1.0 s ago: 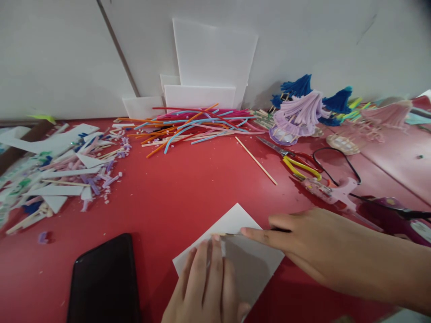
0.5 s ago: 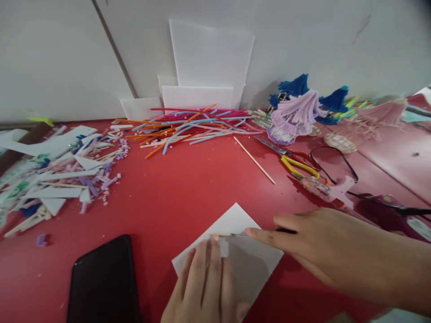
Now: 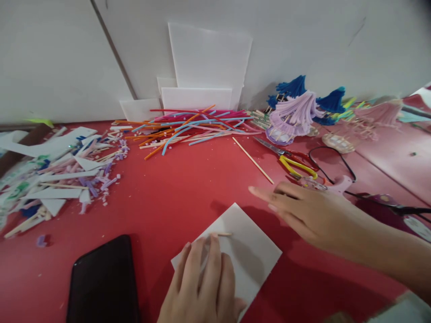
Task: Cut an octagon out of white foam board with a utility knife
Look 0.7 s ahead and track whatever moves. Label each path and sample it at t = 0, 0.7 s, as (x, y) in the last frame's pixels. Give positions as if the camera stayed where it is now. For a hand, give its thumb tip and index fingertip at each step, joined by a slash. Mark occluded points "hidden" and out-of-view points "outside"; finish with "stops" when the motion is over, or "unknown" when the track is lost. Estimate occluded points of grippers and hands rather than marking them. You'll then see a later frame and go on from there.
white foam board square: (228, 261) (226, 278)
left hand: (232, 287)/(222, 256) (236, 305)/(221, 256)
right hand: (280, 208)/(252, 195) (220, 239)/(219, 240)

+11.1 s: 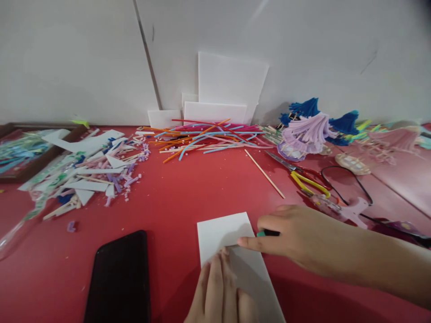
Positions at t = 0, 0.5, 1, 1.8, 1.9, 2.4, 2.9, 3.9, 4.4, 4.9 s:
white foam board square: hidden hidden (238, 273) (238, 274) (238, 273) (241, 276) (234, 269) (234, 265) (226, 254) (224, 252)
black and teal utility knife: (269, 234) (274, 234) (282, 233) (284, 206) (282, 204) (289, 213) stops
short wooden stick: hidden hidden (230, 247) (231, 246) (230, 246) (227, 247) (232, 228) (237, 220) (244, 211) (246, 200)
right hand: (281, 237)/(239, 243) (284, 239)/(243, 242) (291, 235)/(250, 240) (283, 213)/(255, 198) (282, 212)/(255, 195) (236, 245)/(234, 245) (247, 225)/(247, 235) (246, 222)/(240, 226) (251, 213)/(247, 218) (274, 182)/(273, 179)

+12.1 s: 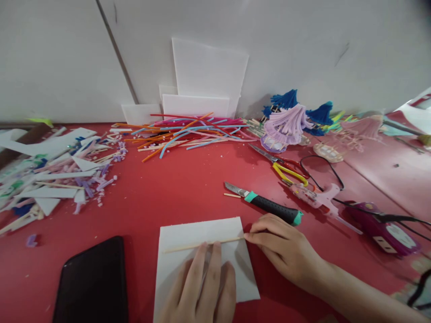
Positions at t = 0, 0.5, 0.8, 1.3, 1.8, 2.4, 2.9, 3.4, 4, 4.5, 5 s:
black and teal utility knife: (263, 204) (263, 204) (261, 202) (268, 196) (256, 209) (240, 226) (245, 228) (262, 223) (280, 225) (291, 222) (271, 192)
long wooden skewer: (210, 244) (212, 243) (213, 243) (215, 243) (214, 243) (214, 243) (213, 244) (213, 243) (212, 243) (214, 242) (207, 263)
right hand: (259, 236)/(244, 241) (257, 236)/(247, 236) (265, 204)/(260, 190) (269, 201)/(254, 190) unknown

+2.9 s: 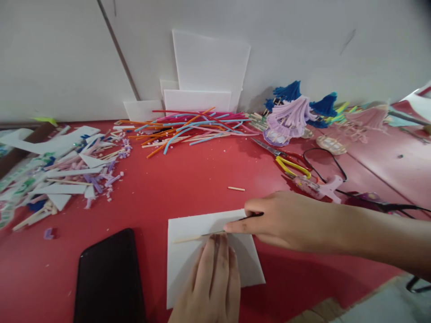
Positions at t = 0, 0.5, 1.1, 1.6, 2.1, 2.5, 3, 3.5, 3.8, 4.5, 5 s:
white foam board square: (212, 254) (212, 254) (212, 254) (212, 254) (212, 254) (212, 254) (215, 252) (224, 255) (220, 259) (232, 265) (233, 260)
black and teal utility knife: (249, 218) (266, 214) (283, 215) (294, 213) (274, 184) (279, 183) (279, 188) stops
short wooden stick: (236, 188) (236, 188) (236, 188) (236, 188) (236, 188) (236, 188) (239, 189) (232, 219) (230, 225) (224, 229) (225, 215)
long wooden skewer: (219, 234) (218, 233) (218, 233) (219, 233) (214, 252) (180, 184) (176, 188) stops
left hand: (224, 278)/(232, 252) (225, 278)/(231, 253) (222, 280)/(231, 251) (238, 294)/(233, 253) (204, 251)/(217, 258) (178, 179)/(183, 180) (207, 275)/(205, 234) (204, 241)/(197, 204) (195, 244)/(204, 218) (206, 259)/(211, 228) (213, 259)/(213, 231)
right hand: (257, 227)/(224, 229) (274, 224)/(243, 225) (290, 224)/(261, 224) (305, 222)/(275, 223) (283, 192)/(260, 181) (258, 184)/(248, 175) (245, 189)/(233, 190) (238, 221)/(226, 222) (236, 227)/(226, 229) (233, 234)/(227, 228) (233, 213)/(230, 218)

